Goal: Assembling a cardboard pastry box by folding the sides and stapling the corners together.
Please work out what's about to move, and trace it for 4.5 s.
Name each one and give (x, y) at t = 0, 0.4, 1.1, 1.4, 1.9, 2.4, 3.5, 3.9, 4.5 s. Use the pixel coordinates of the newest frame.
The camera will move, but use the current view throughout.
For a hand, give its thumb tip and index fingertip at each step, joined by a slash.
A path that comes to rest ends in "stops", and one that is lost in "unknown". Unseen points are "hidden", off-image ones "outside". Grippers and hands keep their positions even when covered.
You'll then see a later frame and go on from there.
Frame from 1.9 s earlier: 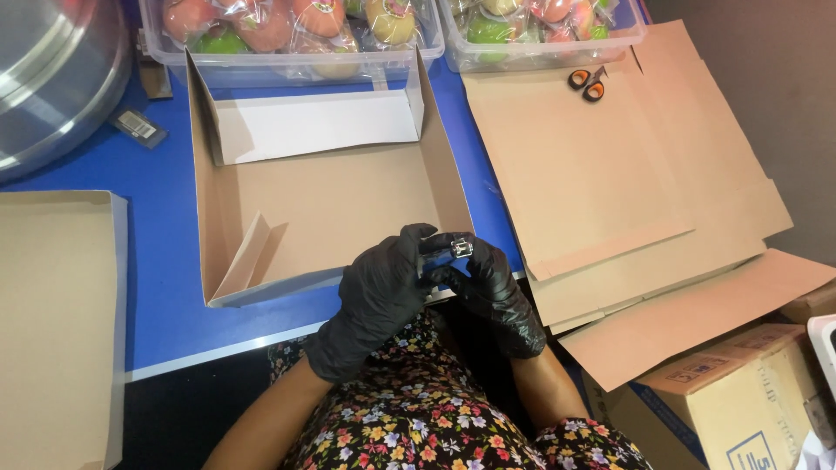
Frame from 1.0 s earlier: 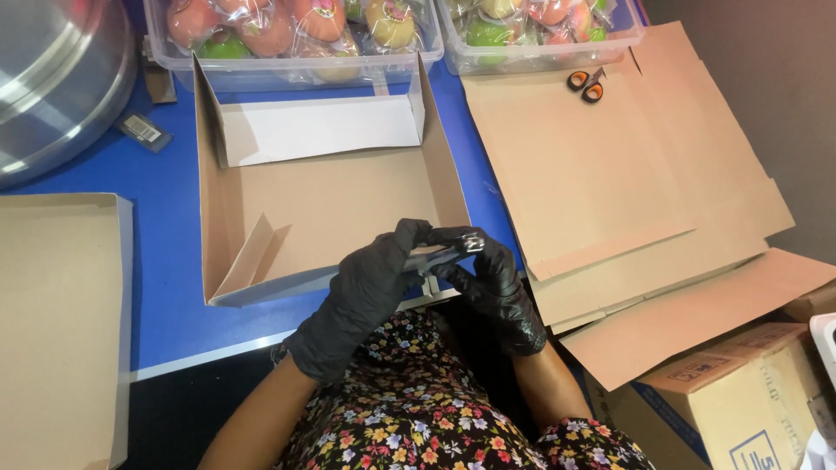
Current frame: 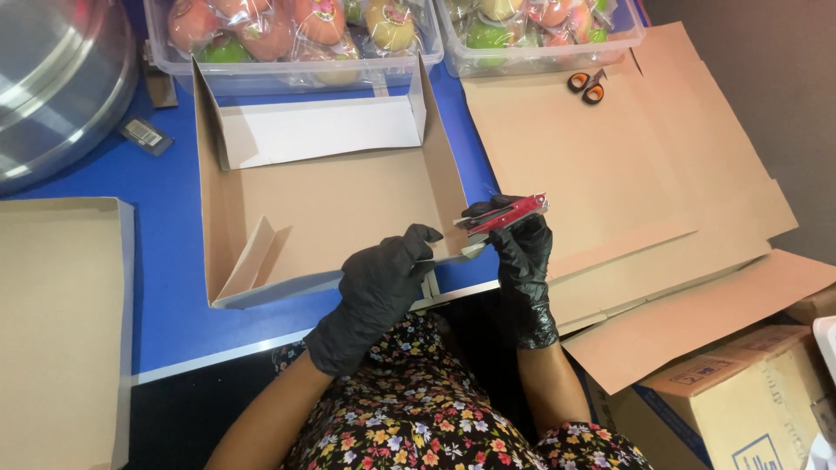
brown and white cardboard box: (333, 196) (342, 200) (346, 200) (380, 188) (400, 175) stops
red metal stapler: (502, 219) (494, 218) (427, 258) (463, 234) (479, 235) (472, 244) (416, 249) (415, 248) (414, 257)
left hand: (437, 261)/(422, 222) (435, 260)/(430, 223) (310, 303)/(302, 248) (357, 280)/(373, 255) (381, 269)/(389, 245) (354, 280)/(358, 251) (373, 273)/(368, 249) (381, 278)/(373, 251) (409, 270)/(384, 231)
right hand: (486, 225)/(493, 197) (475, 226)/(485, 195) (402, 282)/(409, 265) (433, 249)/(438, 243) (453, 233)/(455, 213) (465, 262)/(453, 204) (387, 273)/(391, 236) (383, 269)/(387, 237) (392, 272)/(390, 241)

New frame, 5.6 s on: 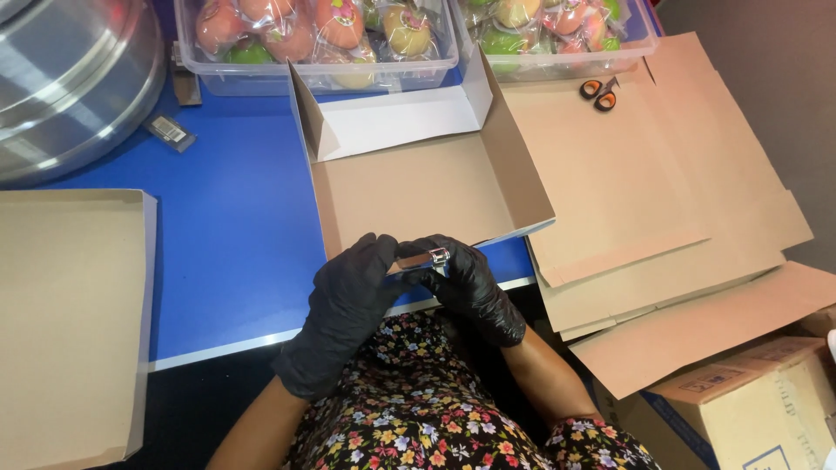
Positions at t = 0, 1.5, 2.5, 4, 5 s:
brown and white cardboard box: (414, 176) (408, 237) (406, 234) (415, 279) (418, 280)
red metal stapler: (428, 261) (567, 186) (430, 211) (415, 168) (405, 141)
left hand: (410, 279)/(392, 236) (371, 262)/(361, 236) (388, 175)/(378, 169) (327, 111)/(334, 104) (320, 142)/(329, 129)
right hand: (403, 271)/(406, 249) (554, 204)/(561, 163) (426, 230)/(422, 209) (429, 180)/(429, 129) (408, 169)/(412, 140)

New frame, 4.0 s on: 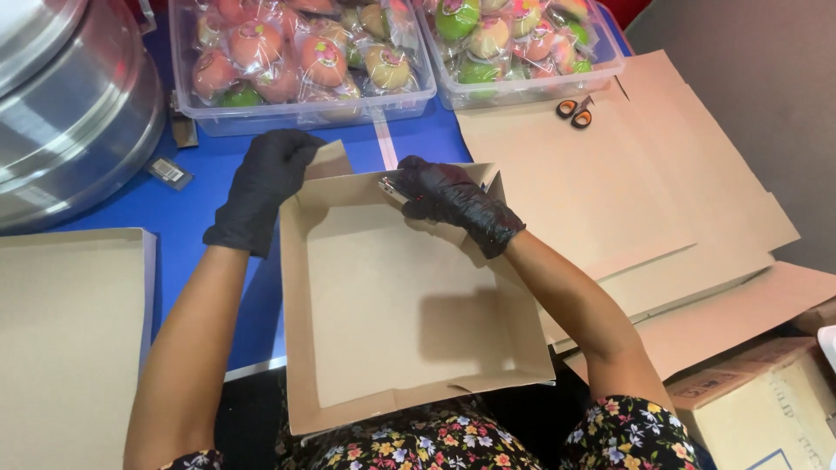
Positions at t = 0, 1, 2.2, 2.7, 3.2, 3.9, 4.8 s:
brown and white cardboard box: (405, 298) (408, 299) (410, 287) (410, 286) (412, 282) stops
red metal stapler: (398, 192) (390, 167) (351, 245) (351, 239) (354, 231) (356, 156) (377, 135)
left hand: (314, 144)/(321, 137) (306, 172)/(314, 161) (317, 165)/(316, 164) (323, 177)/(324, 167) (326, 171)/(329, 165) (322, 171)/(326, 168) (328, 175)/(325, 155)
right hand: (411, 203)/(410, 155) (393, 193)/(397, 165) (357, 265)/(335, 212) (355, 257)/(340, 206) (366, 249)/(347, 205) (362, 178)/(357, 153) (357, 159)/(357, 125)

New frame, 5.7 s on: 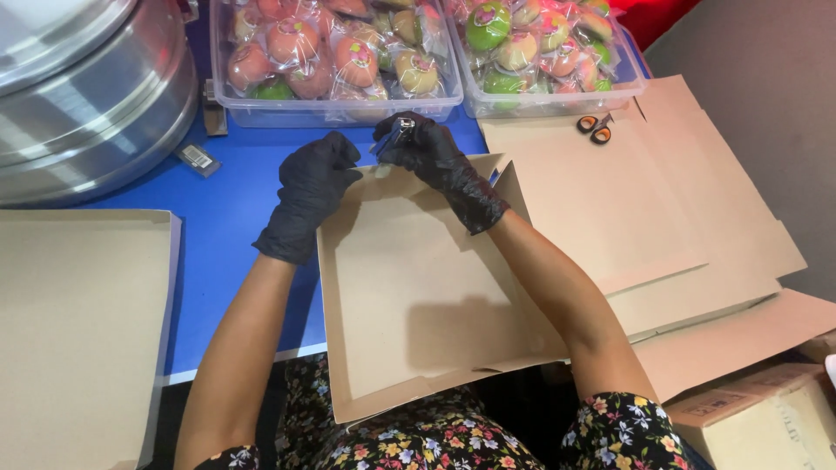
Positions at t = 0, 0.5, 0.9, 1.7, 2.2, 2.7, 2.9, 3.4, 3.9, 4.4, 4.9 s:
brown and white cardboard box: (431, 285) (433, 287) (438, 286) (439, 290) (439, 288) (435, 288) (436, 289) (439, 288) (438, 289) (434, 286) (467, 247)
red metal stapler: (392, 138) (382, 143) (385, 141) (383, 141) (385, 143) (412, 131) (423, 129) (424, 130) (452, 129) (509, 169) (595, 108)
left hand: (356, 178)/(354, 159) (360, 177)/(356, 158) (374, 187)/(368, 150) (387, 168)/(371, 141) (382, 174)/(371, 146) (354, 187)/(357, 140) (358, 187)/(362, 147) (361, 181)/(364, 153) (350, 184)/(343, 143) (348, 190)/(329, 181) (373, 123)/(364, 111)
right hand: (374, 154)/(375, 128) (364, 165)/(366, 146) (367, 163)/(371, 148) (377, 168)/(375, 147) (377, 165)/(374, 147) (387, 150)/(392, 124) (399, 145)/(405, 121) (422, 126)/(415, 114) (439, 124)/(437, 116) (503, 194)/(505, 163) (584, 151)/(584, 105)

